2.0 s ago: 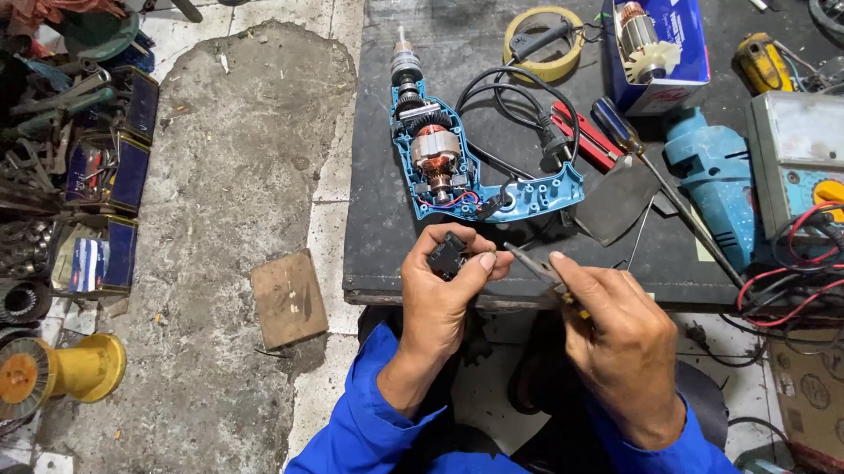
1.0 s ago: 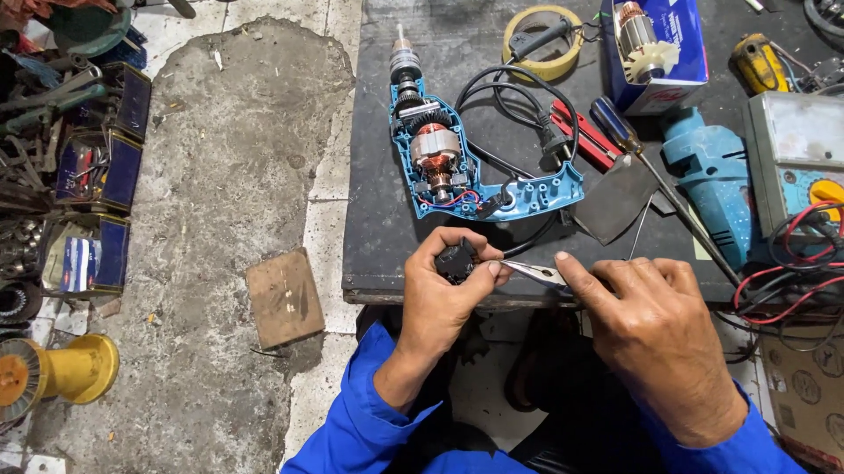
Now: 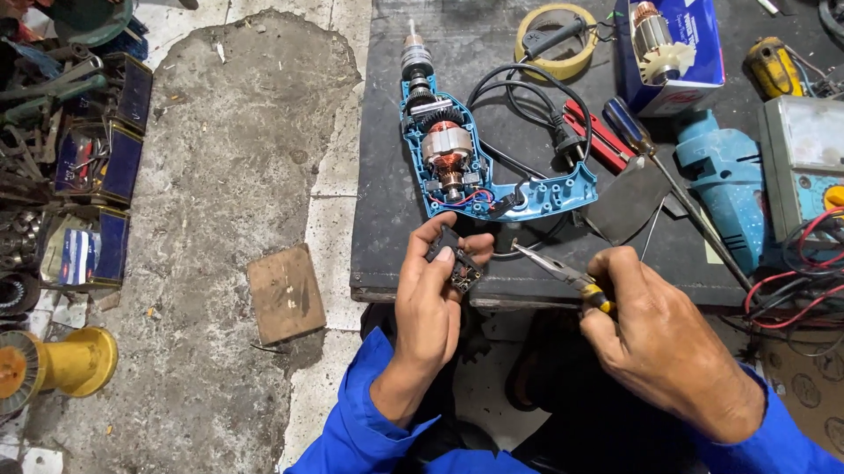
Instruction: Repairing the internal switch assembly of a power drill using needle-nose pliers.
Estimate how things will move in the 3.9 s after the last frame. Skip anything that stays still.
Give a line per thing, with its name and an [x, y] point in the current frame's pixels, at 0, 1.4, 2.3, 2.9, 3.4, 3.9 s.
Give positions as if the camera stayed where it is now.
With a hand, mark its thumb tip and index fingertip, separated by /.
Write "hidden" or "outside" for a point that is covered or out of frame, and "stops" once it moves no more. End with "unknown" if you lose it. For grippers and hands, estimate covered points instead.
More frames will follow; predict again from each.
needle-nose pliers with yellow-black handles: [583, 283] [557, 284] [559, 279] [548, 279] [535, 279] [521, 290]
black drill trigger switch: [456, 265] [473, 258] [475, 266] [479, 272] stops
left hand: [446, 251]/[453, 220] [486, 274]/[470, 232] [485, 280]/[476, 244] [494, 292]/[476, 254] [492, 294]/[480, 257] [492, 293]/[483, 262]
right hand: [595, 309]/[597, 281] [558, 299]/[566, 280] [569, 294]/[573, 275] [571, 296]/[562, 274] [566, 303]/[551, 279] [549, 319]/[543, 292]

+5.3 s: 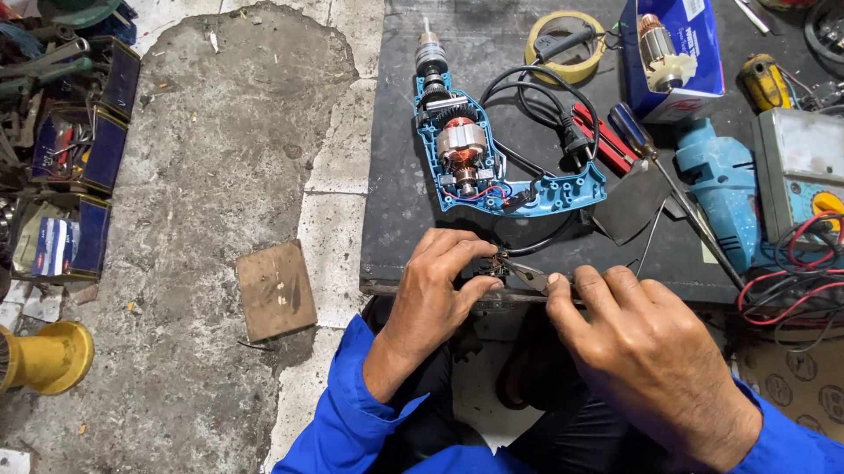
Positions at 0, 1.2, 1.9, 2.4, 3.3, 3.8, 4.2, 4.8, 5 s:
needle-nose pliers with yellow-black handles: [545, 283] [563, 279] [574, 275] [572, 276] [566, 279] [576, 273] [597, 265] [618, 271] [622, 273]
left hand: [501, 282]/[495, 252] [502, 281]/[494, 249] [500, 287]/[498, 251] [503, 286]/[499, 252] [504, 285]/[502, 251] [505, 285]/[503, 251] [511, 290]/[508, 248] [527, 256]/[527, 272] [536, 259]/[528, 265]
right hand: [571, 304]/[560, 280] [582, 308]/[579, 273] [635, 281]/[584, 250] [617, 287]/[584, 253] [608, 291]/[577, 259] [629, 286]/[587, 255] [649, 300]/[609, 251] [661, 300]/[627, 257] [663, 307]/[631, 260]

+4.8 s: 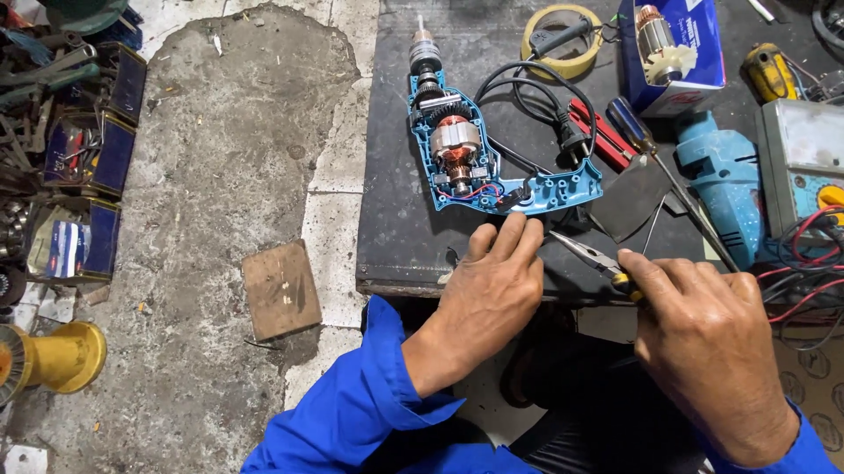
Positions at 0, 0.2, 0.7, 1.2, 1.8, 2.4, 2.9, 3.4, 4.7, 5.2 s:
needle-nose pliers with yellow-black handles: [615, 270] [619, 271] [618, 270] [612, 251] [591, 232] [573, 236] [571, 236] [570, 244] [577, 272] [583, 281]
tiny metal switch contact: hidden hidden hidden hidden [546, 247] [533, 248] [530, 257] hidden [506, 247] [513, 254]
left hand: [521, 256]/[521, 271] [530, 259]/[523, 265] [527, 249]/[522, 259] [532, 254]/[531, 247] [519, 266]/[537, 246] [512, 264]/[526, 254] [513, 259]/[525, 252] [503, 257]/[522, 249] [498, 245]/[509, 238] [515, 265]/[515, 239]
right hand: [659, 300]/[623, 256] [661, 306]/[627, 259] [648, 303]/[623, 257] [594, 277]/[602, 239] [557, 248]/[561, 224] [541, 256]/[546, 230] [540, 253]/[545, 228] [541, 267]/[542, 241] [635, 269]/[577, 249] [616, 308]/[573, 257]

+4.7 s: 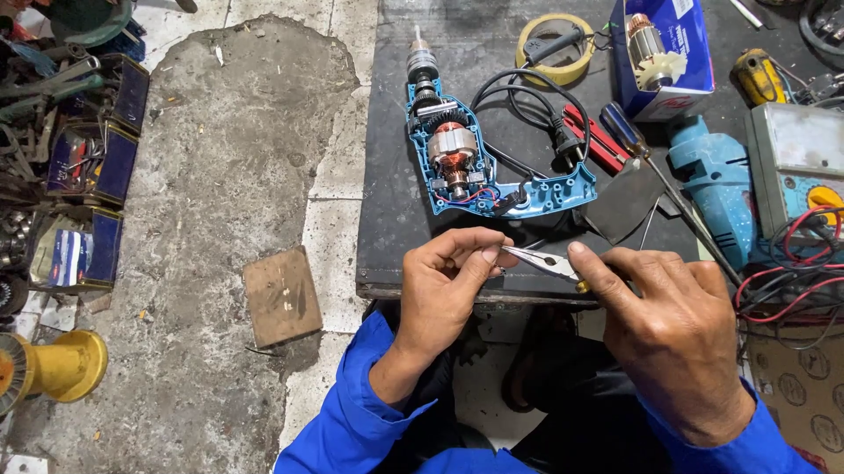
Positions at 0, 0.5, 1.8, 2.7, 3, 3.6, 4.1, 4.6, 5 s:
needle-nose pliers with yellow-black handles: [572, 273] [579, 282] [584, 286] [589, 293] [590, 293] [590, 301] [585, 294] [597, 303] [626, 278]
tiny metal switch contact: [502, 249] [509, 256] [508, 264] [513, 265] [511, 270] [510, 277] [514, 271] [511, 269] [535, 264]
left hand: [494, 247]/[505, 240] [511, 267]/[510, 241] [515, 272]/[506, 249] [508, 268]/[515, 257] [510, 276]/[509, 258] [510, 284]/[508, 267] [515, 278]/[514, 263] [512, 274]/[510, 265] [525, 267]/[525, 261]
right hand: [629, 269]/[572, 250] [612, 308]/[568, 259] [589, 312]/[584, 264] [620, 306]/[598, 287] [623, 303]/[598, 288] [623, 314]/[599, 294] [624, 306]/[596, 280] [599, 362]/[640, 317] [824, 323]/[777, 223]

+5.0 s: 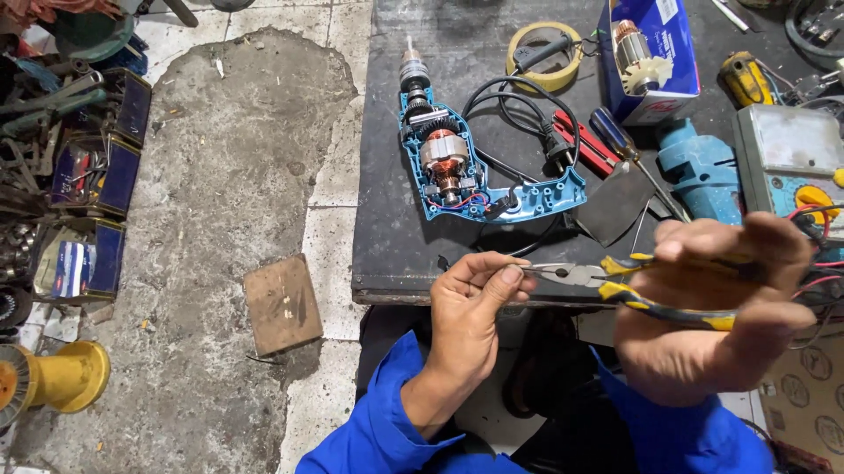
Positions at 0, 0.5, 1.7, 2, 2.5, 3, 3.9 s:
needle-nose pliers with yellow-black handles: [609, 279] [585, 265] [526, 243] [510, 245] [498, 251] [514, 257] [528, 267]
tiny metal switch contact: [522, 267] [515, 268] [486, 252] [475, 256] [470, 257] [485, 259] [488, 262]
left hand: [515, 270]/[514, 264] [510, 273]/[509, 267] [493, 285]/[476, 258] stops
right hand: [797, 319]/[752, 222] [748, 221]/[677, 232] [606, 176]/[567, 192] [575, 185]/[551, 197] [543, 201]/[537, 213] [547, 208]/[537, 217] [581, 229]/[580, 237]

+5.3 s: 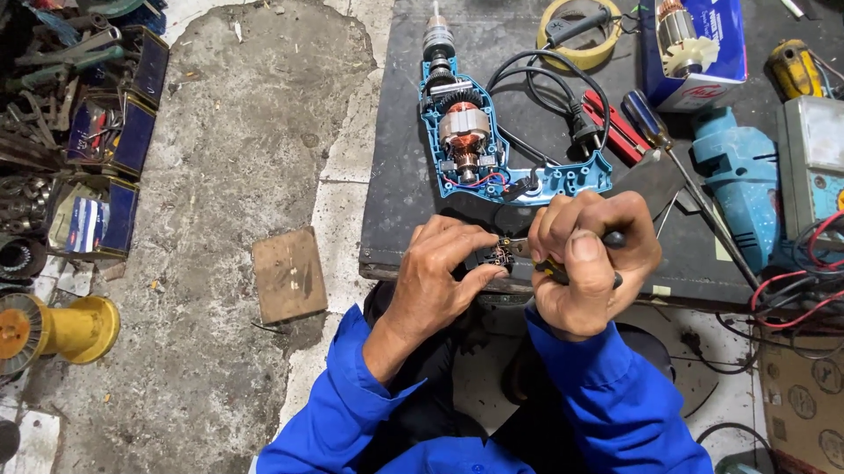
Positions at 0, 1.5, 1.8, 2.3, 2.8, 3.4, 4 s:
needle-nose pliers with yellow-black handles: [537, 254] [533, 250] [531, 252] [530, 253] [516, 254] stops
right hand: [577, 235]/[582, 243] [577, 217]/[586, 230] [567, 220]/[577, 230] [574, 217]/[582, 228] [535, 217]/[544, 235] [541, 220]/[553, 235] [548, 216]/[558, 229]

